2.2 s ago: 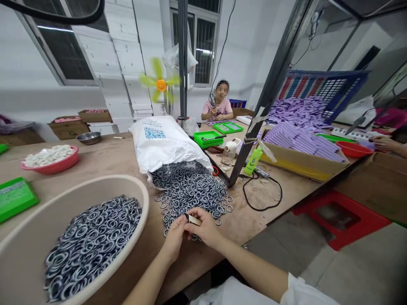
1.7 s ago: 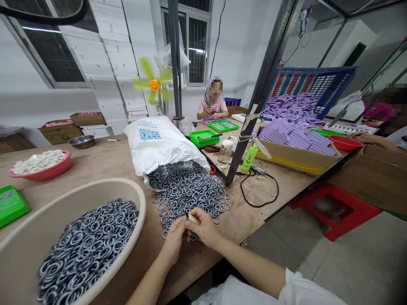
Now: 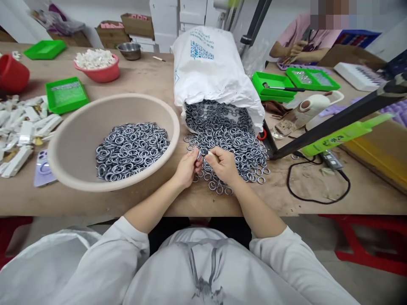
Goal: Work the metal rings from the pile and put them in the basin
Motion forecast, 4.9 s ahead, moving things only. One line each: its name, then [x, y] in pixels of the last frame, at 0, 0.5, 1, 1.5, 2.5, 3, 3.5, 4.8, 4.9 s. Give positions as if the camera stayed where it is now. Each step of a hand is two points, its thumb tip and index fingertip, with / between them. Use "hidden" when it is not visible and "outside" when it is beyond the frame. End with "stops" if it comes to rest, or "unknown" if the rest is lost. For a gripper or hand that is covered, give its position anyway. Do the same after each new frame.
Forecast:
handful of gray metal rings: [198, 162] [197, 164] [192, 160] [193, 156] [198, 166] [199, 163] [200, 160] [189, 160] [188, 160]
left hand: [200, 146]/[198, 160] [200, 147]/[198, 161] [195, 144]/[193, 154] [196, 145]/[195, 148] [206, 155]/[200, 162] [207, 155]/[203, 162] [204, 153]/[199, 161] [193, 147]/[192, 152] [194, 147]/[192, 153]
right hand: [204, 155]/[207, 161] [199, 160]/[208, 166] [203, 152]/[207, 151] [204, 152]/[204, 153] [198, 155]/[201, 152] [206, 149]/[202, 154] [204, 151]/[202, 152] [208, 153]/[209, 152] [207, 154]/[209, 154]

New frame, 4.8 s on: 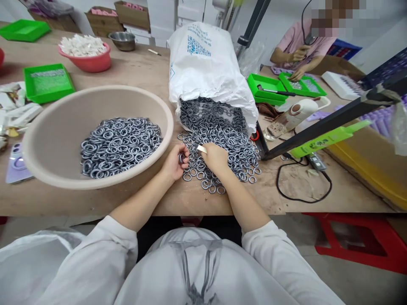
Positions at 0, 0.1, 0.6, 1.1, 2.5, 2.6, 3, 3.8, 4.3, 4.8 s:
small cream-handled trimming knife: [202, 148] [201, 151] [205, 149] [208, 148] [211, 148] [220, 143] [206, 150] [203, 158] [216, 145] [212, 147]
handful of gray metal rings: [182, 158] [182, 158] [193, 155] [193, 160] [194, 163] [193, 162] [193, 163] [192, 162] stops
left hand: [186, 145]/[185, 150] [188, 145]/[185, 150] [200, 149]/[196, 158] [200, 149]/[194, 162] [202, 152]/[197, 162] [202, 150]/[197, 161] [201, 150]/[196, 161] [198, 147]/[193, 159] [199, 149]/[198, 157] [197, 148]/[194, 153]
right hand: [202, 151]/[203, 151] [201, 152]/[203, 152] [197, 148]/[198, 154] [198, 148]/[202, 155] [202, 145]/[208, 155] [208, 142]/[216, 153] [195, 151]/[195, 153] [194, 157]/[203, 165] [207, 144]/[214, 152] [203, 147]/[208, 155]

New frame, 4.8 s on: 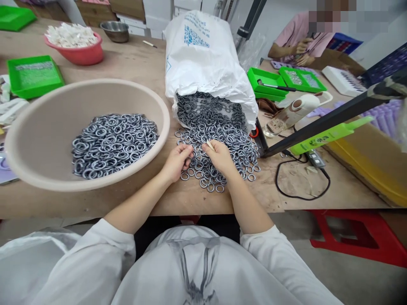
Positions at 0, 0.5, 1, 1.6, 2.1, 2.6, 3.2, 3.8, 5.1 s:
small cream-handled trimming knife: [210, 145] [204, 150] [198, 156] [203, 149] [194, 151] [205, 144] [321, 137] [201, 146] [201, 153]
handful of gray metal rings: [188, 158] [192, 163] [189, 159] [190, 160] [181, 154] [183, 155] [190, 160] [188, 159] [189, 163]
left hand: [195, 146]/[191, 151] [200, 150]/[196, 160] [194, 145]/[190, 157] [199, 150]/[192, 161] [184, 144]/[185, 140] [189, 142]/[185, 152] [199, 151]/[195, 158] [196, 148]/[192, 155] [198, 151]/[192, 160]
right hand: [201, 144]/[206, 153] [193, 152]/[195, 152] [191, 156]/[196, 164] [199, 146]/[202, 158] [191, 154]/[194, 154] [197, 144]/[199, 148] [319, 124]/[336, 102] [191, 148]/[190, 144] [192, 158]/[193, 152]

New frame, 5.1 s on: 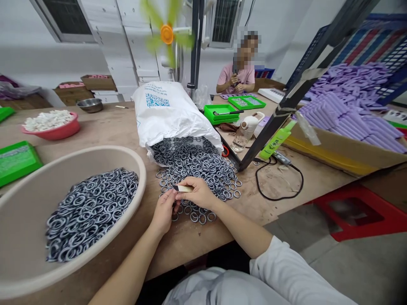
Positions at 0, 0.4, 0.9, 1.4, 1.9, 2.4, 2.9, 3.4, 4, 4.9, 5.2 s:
small cream-handled trimming knife: [183, 188] [185, 188] [184, 187] [186, 182] [204, 174] [187, 184] [185, 181] [184, 191] [188, 180] [187, 185] [186, 186]
handful of gray metal rings: [175, 202] [176, 201] [177, 201] [178, 196] [179, 195] [178, 200] [178, 198] [173, 200] [169, 196] [176, 200] [178, 204]
left hand: [180, 188]/[178, 197] [180, 188]/[178, 197] [180, 188]/[179, 198] [181, 188]/[179, 197] [181, 187]/[179, 197] [182, 189]/[180, 198] [180, 187]/[180, 197] [177, 185]/[176, 195] [172, 184]/[174, 180] [182, 190]/[179, 197] [182, 188]/[180, 197]
right hand: [175, 196]/[176, 190] [176, 196]/[175, 189] [175, 191]/[175, 190] [180, 184]/[178, 182] [195, 175]/[194, 160] [176, 190]/[177, 189] [179, 184]/[179, 187] [177, 195]/[186, 198] [182, 182]/[189, 181] [177, 190]/[177, 188] [175, 192]/[178, 188]

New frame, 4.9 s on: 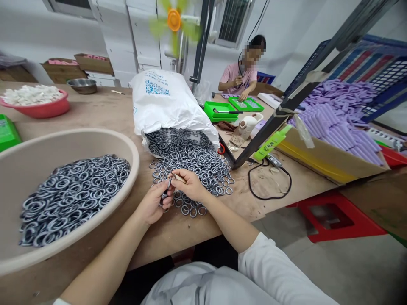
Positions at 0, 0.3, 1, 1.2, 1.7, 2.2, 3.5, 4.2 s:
small cream-handled trimming knife: [179, 178] [178, 179] [175, 178] [184, 170] [183, 171] [177, 177] [174, 179] [173, 185]
left hand: [173, 182]/[170, 189] [174, 181]/[171, 189] [173, 181]/[170, 192] [168, 179]/[169, 188] [163, 175]/[164, 178] [170, 179]/[166, 185] [173, 181]/[169, 190] [168, 177]/[166, 186]
right hand: [169, 182]/[168, 180] [166, 183]/[170, 181] [172, 177]/[181, 188] [177, 171]/[184, 177] [181, 174]/[182, 177] [168, 180]/[169, 177] [166, 182]/[168, 180] [167, 187]/[171, 189]

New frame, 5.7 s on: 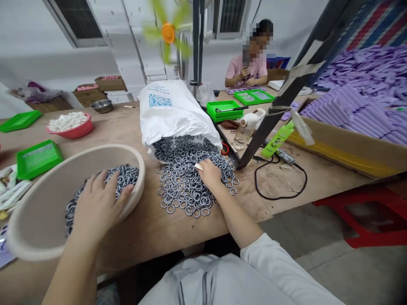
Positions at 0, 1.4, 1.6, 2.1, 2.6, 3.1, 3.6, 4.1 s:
small cream-handled trimming knife: [198, 167] [187, 178] [188, 177] [183, 179] [183, 181] [181, 184] [187, 170] [186, 172]
few gray metal rings: hidden [177, 181] [177, 181] [175, 182] [174, 184] [173, 186] [170, 183] [167, 186]
right hand: [198, 168]/[199, 166] [179, 179]/[179, 180] [178, 179]/[180, 180] [175, 183]/[175, 180] [177, 181]/[182, 187] [174, 186]/[183, 192] [183, 170]/[187, 171] [176, 175]/[183, 180]

